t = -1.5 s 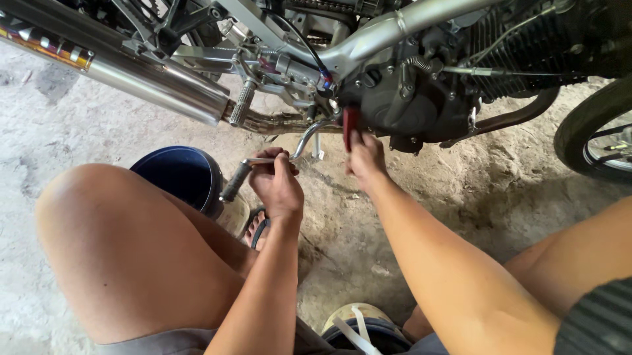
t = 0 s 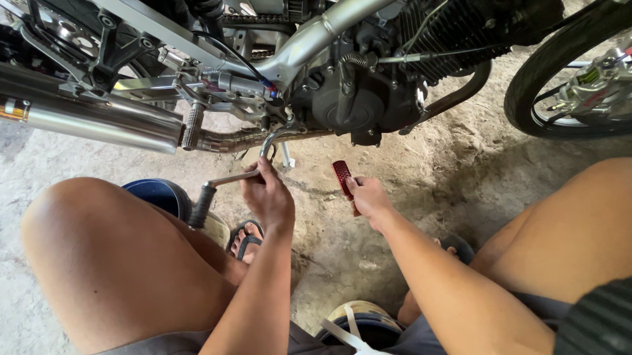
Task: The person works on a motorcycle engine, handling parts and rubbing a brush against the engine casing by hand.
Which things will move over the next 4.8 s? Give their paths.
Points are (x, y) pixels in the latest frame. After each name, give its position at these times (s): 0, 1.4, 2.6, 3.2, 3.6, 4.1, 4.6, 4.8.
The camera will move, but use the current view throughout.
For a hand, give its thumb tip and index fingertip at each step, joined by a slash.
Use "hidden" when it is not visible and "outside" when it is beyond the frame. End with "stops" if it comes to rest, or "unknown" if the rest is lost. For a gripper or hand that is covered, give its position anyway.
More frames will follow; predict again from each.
red scrub brush: (344, 179) (326, 114) (315, 115) (323, 93) (330, 100) (332, 86) (332, 86) (325, 122)
left hand: (259, 160)/(269, 169) (301, 166)/(312, 168) (295, 148)/(326, 157) (296, 151)/(322, 157) (302, 156)/(326, 163) (309, 160)/(330, 170) stops
right hand: (349, 178)/(344, 193) (332, 129)/(333, 140) (313, 116)/(322, 139) (319, 103)/(323, 127) (325, 107)/(328, 129) (329, 94)/(332, 119) (328, 94)/(331, 119) (323, 119)/(327, 141)

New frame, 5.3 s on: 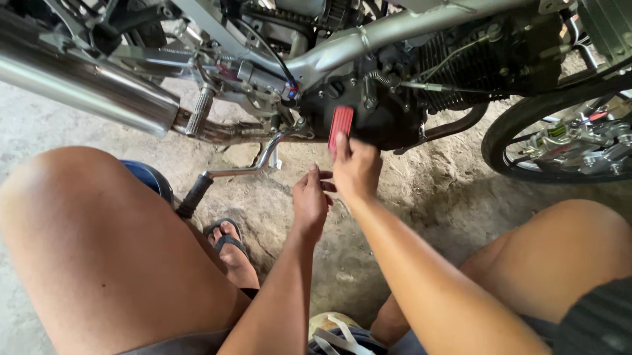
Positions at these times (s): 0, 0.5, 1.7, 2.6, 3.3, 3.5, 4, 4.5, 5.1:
red scrub brush: (341, 128) (343, 121) (347, 121) (345, 79) (339, 90) (338, 72) (337, 71) (338, 70) (343, 85)
left hand: (314, 166)/(334, 176) (312, 164)/(333, 173) (352, 130)/(341, 115) (347, 106)/(347, 85) (336, 119)/(337, 88) (334, 105)/(339, 71) (341, 97)/(342, 65) (336, 97)/(341, 65) (347, 115)/(344, 83)
right hand: (338, 129)/(335, 150) (340, 123)/(338, 147) (348, 148)/(349, 145) (359, 173)/(354, 176) (361, 181)/(357, 184) (359, 182)/(358, 188) (358, 184)/(360, 197) (360, 186)/(361, 200) (361, 190)/(366, 202)

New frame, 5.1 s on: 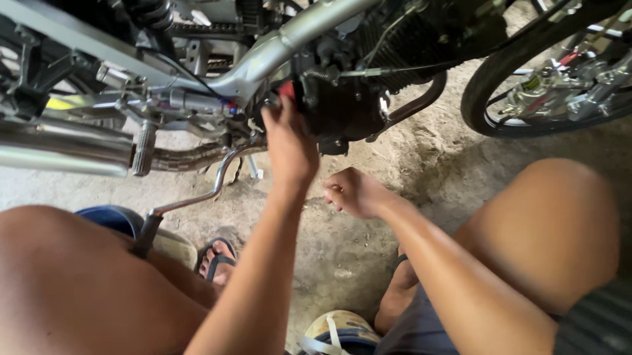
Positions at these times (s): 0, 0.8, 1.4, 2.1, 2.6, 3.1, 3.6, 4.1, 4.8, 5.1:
red scrub brush: (286, 93) (280, 76) (288, 98) (284, 69) (284, 71) (277, 81) (278, 86) (280, 94) (278, 73) (288, 98)
left hand: (297, 121)/(287, 91) (289, 114)/(283, 77) (288, 129)/(283, 93) (287, 105)/(288, 69) (290, 103)/(285, 65) (283, 120)/(278, 81) (287, 120)/(280, 84) (290, 123)/(281, 91) (284, 105)/(277, 72) (293, 135)/(288, 98)
right hand: (330, 192)/(338, 203) (328, 194)/(339, 207) (329, 194)/(335, 205) (327, 197)/(333, 206) (328, 198)/(338, 209) (329, 198)/(335, 208) (329, 198)/(335, 207) (329, 199)/(332, 210) stops

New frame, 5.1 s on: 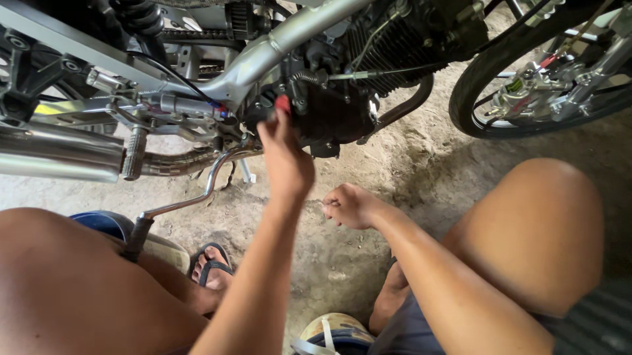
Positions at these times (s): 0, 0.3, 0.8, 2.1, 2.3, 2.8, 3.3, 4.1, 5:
red scrub brush: (282, 106) (267, 81) (274, 95) (364, 92) (378, 101) (414, 131) (473, 88) (444, 106) (447, 100)
left hand: (289, 141)/(283, 106) (275, 111)/(270, 85) (284, 130)/(275, 94) (342, 153)/(337, 127) (334, 153)/(328, 129) (371, 126)/(368, 102) (444, 68)/(438, 39) (374, 119)/(364, 85) (398, 84)/(384, 52)
right hand: (324, 208)/(329, 216) (324, 207)/(327, 213) (325, 206)/(328, 213) (361, 99)/(360, 120) (373, 106)/(372, 125) (412, 132)/(412, 132) (471, 94)/(480, 90) (442, 108)/(458, 101) (446, 108)/(459, 101)

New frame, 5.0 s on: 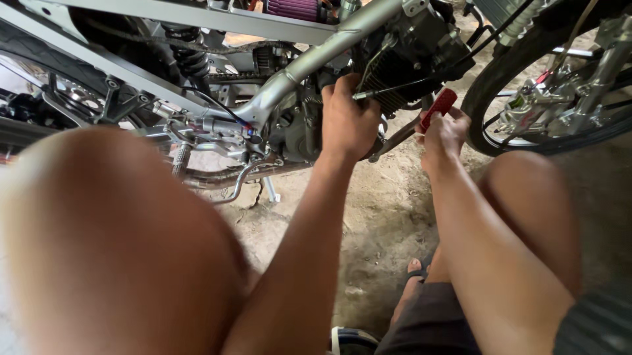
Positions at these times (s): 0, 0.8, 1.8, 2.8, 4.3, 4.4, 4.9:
red scrub brush: (437, 109) (479, 90) (485, 85) (473, 80) (473, 81) (466, 76) (478, 77)
left hand: (371, 100)/(356, 75) (422, 85)/(425, 73) (421, 101)/(431, 98) (377, 103)/(382, 99) (384, 112)/(384, 96) stops
right hand: (436, 116)/(451, 110) (480, 93)/(491, 85) (477, 87)/(485, 87) (472, 96)/(481, 76) (457, 93)/(462, 79) (456, 95)/(456, 84) (474, 81)/(469, 80)

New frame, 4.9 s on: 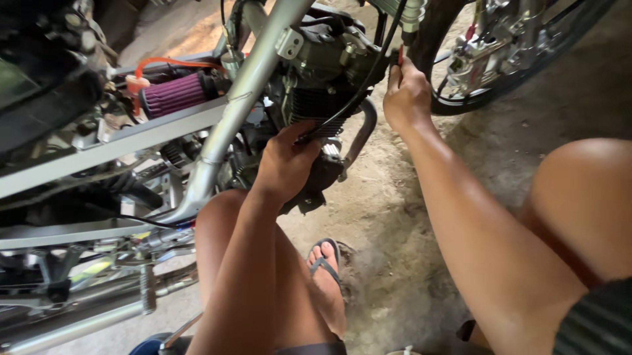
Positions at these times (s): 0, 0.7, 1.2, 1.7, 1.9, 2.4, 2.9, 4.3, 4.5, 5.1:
red scrub brush: (401, 59) (390, 46) (384, 47) (388, 75) (405, 64) hidden hidden (392, 40) (434, 52) hidden
right hand: (398, 66)/(395, 66) (401, 74)/(397, 63) (400, 73)/(385, 47) (390, 82)/(393, 54) (398, 71)/(393, 69) (400, 55)/(392, 67) (403, 60)/(391, 73) (399, 51)/(391, 36) (428, 65)/(426, 60) (343, 32)/(353, 37)

